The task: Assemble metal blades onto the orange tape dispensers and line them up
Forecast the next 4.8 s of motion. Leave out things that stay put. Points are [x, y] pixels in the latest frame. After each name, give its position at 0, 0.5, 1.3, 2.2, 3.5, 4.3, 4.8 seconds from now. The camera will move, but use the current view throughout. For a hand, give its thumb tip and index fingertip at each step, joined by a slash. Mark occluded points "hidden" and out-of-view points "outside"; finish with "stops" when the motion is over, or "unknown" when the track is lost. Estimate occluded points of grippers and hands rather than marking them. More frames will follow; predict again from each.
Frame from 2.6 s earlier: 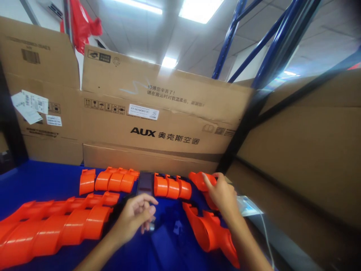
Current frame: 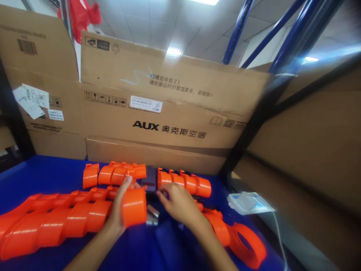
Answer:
orange tape dispenser: [134, 203] [135, 213] [142, 207] [143, 208] [147, 211] [149, 211] [140, 202]
metal blade: hidden hidden [166, 176] [165, 177] [159, 177] [153, 177] [145, 167]
left hand: [132, 177]/[135, 183] [138, 181]/[141, 198] [144, 178]/[145, 193] [145, 181]/[148, 187] [147, 184]/[149, 189] [149, 184]/[150, 191] [139, 173]/[144, 193]
right hand: [159, 191]/[159, 195] [155, 205]/[156, 207] [170, 175]/[169, 179] [170, 175]/[168, 181] [166, 177]/[166, 179] [161, 187]/[155, 183] [160, 201]/[155, 198]

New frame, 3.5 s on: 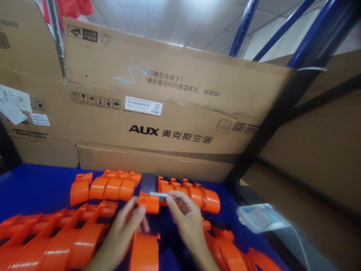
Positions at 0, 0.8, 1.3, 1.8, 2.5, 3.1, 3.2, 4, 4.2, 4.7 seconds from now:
orange tape dispenser: [144, 242] [146, 245] [134, 237] [142, 243] [145, 255] [143, 260] [142, 259] [137, 262] [136, 265] [138, 265]
metal blade: [159, 194] [151, 196] [142, 185] [147, 192] [152, 201] [151, 202] [151, 203] [144, 199] [145, 200] [147, 201]
black blade guard: hidden hidden hidden hidden [155, 208] [152, 210] [151, 210] [144, 206] [145, 207] [146, 209]
left hand: [144, 205]/[147, 208] [147, 205]/[148, 212] [134, 194]/[140, 220] [141, 203]/[143, 213] [151, 218]/[151, 205] [149, 219]/[151, 208] [150, 218]/[151, 209] [146, 213]/[144, 213] [147, 214]/[145, 214] [148, 216]/[147, 213]
right hand: [168, 197]/[167, 197] [162, 210]/[154, 205] [161, 220]/[155, 215] [165, 215]/[165, 216] [162, 217]/[158, 200] [161, 221]/[156, 200] [167, 214]/[162, 199] [171, 224]/[173, 227] [166, 225]/[172, 224] [167, 235]/[168, 224]

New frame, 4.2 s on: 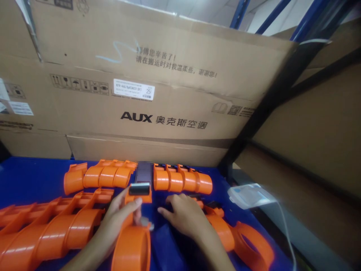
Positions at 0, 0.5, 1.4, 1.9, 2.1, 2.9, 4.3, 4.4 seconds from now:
orange tape dispenser: [132, 241] [134, 241] [136, 241] [135, 240] [136, 240] [135, 241] [140, 242] [140, 242]
small blue plastic clip: hidden hidden [164, 192] [155, 202] [153, 208] [151, 208] [148, 204] [147, 204]
left hand: [141, 197]/[140, 198] [143, 199]/[142, 196] [146, 197]/[145, 192] [144, 196]/[144, 188] [145, 198]/[144, 194] [146, 199]/[145, 194] [148, 207]/[152, 190] [148, 207]/[152, 191]
right hand: [162, 206]/[167, 205] [162, 214]/[163, 205] [158, 191]/[156, 188] [158, 201]/[158, 201] [156, 203]/[160, 208] [157, 207]/[159, 212] [150, 201]/[153, 193] [150, 201]/[154, 195]

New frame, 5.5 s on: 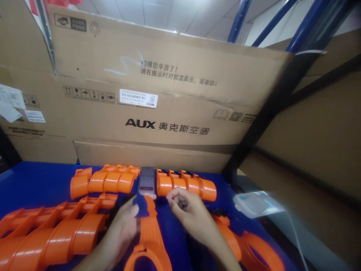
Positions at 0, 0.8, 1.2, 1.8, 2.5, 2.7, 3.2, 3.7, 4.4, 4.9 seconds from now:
orange tape dispenser: [148, 242] [157, 234] [161, 221] [159, 220] [142, 194] [141, 193] [141, 193] [157, 236] [147, 200] [229, 172]
metal blade: hidden hidden hidden hidden hidden hidden hidden [133, 185] [119, 175] hidden
black blade guard: hidden hidden hidden hidden hidden hidden hidden [135, 192] [123, 176] hidden
blue plastic flap: [182, 202] [157, 192] [160, 195] [159, 198] [151, 208] [150, 207] [151, 208] [149, 201] [137, 186] hidden
left hand: [140, 203]/[150, 190] [139, 199]/[145, 186] [142, 201]/[136, 181] [138, 201]/[134, 180] [143, 203]/[134, 183] [141, 204]/[132, 185] [138, 204]/[131, 182] [136, 200]/[139, 196] [121, 182]/[134, 186] [143, 199]/[149, 201]
right hand: [170, 199]/[168, 203] [163, 196]/[161, 188] [163, 203]/[161, 187] [161, 206]/[160, 186] [152, 218]/[151, 191] [152, 219]/[152, 192] [153, 220]/[154, 190] [163, 197]/[153, 204] [152, 222]/[159, 194] [233, 172]/[237, 175]

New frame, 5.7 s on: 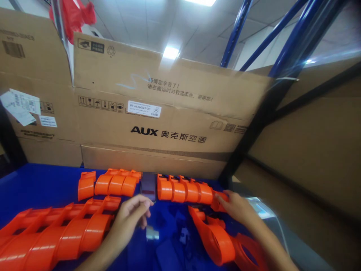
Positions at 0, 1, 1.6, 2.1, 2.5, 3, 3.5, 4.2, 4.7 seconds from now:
orange tape dispenser: [129, 184] [128, 182] [141, 170] [128, 207] [132, 209] [132, 211] [134, 215] [137, 218] [137, 232]
left hand: [149, 201]/[153, 204] [143, 202]/[141, 211] [136, 190]/[140, 187] [129, 185]/[138, 191] [131, 188]/[140, 196] [132, 188]/[140, 197] [134, 189]/[140, 199] [136, 190]/[139, 198] [143, 189]/[146, 205]
right hand: [218, 192]/[220, 195] [128, 193]/[128, 171] [149, 186]/[149, 163] [154, 203]/[151, 204] [157, 232]/[154, 229] [154, 221]/[154, 225] [156, 212]/[152, 212] [158, 219]/[154, 216] [166, 188]/[165, 182]

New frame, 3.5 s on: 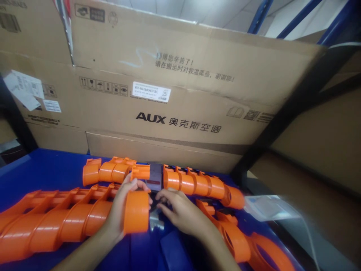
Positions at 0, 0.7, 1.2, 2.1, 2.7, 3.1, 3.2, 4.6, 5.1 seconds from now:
orange tape dispenser: [136, 207] [139, 209] [139, 225] [141, 227] [150, 231] [145, 226] [145, 226] [133, 217] [151, 232]
metal blade: hidden hidden [171, 179] [171, 180] [169, 180] [164, 176] [163, 177] [142, 167] [154, 178]
left hand: [138, 178]/[145, 189] [140, 179]/[143, 188] [148, 178]/[151, 195] [148, 180]/[151, 191] [152, 188]/[155, 190] [149, 181]/[152, 190] [149, 181]/[152, 189] [140, 174]/[138, 191] [154, 189]/[154, 187]
right hand: [162, 203]/[157, 203] [163, 210]/[160, 207] [173, 179]/[173, 173] [173, 181]/[172, 177] [170, 182]/[169, 179] [173, 179]/[172, 179] [173, 179]/[171, 180] [160, 202]/[155, 201] [166, 191]/[161, 182]

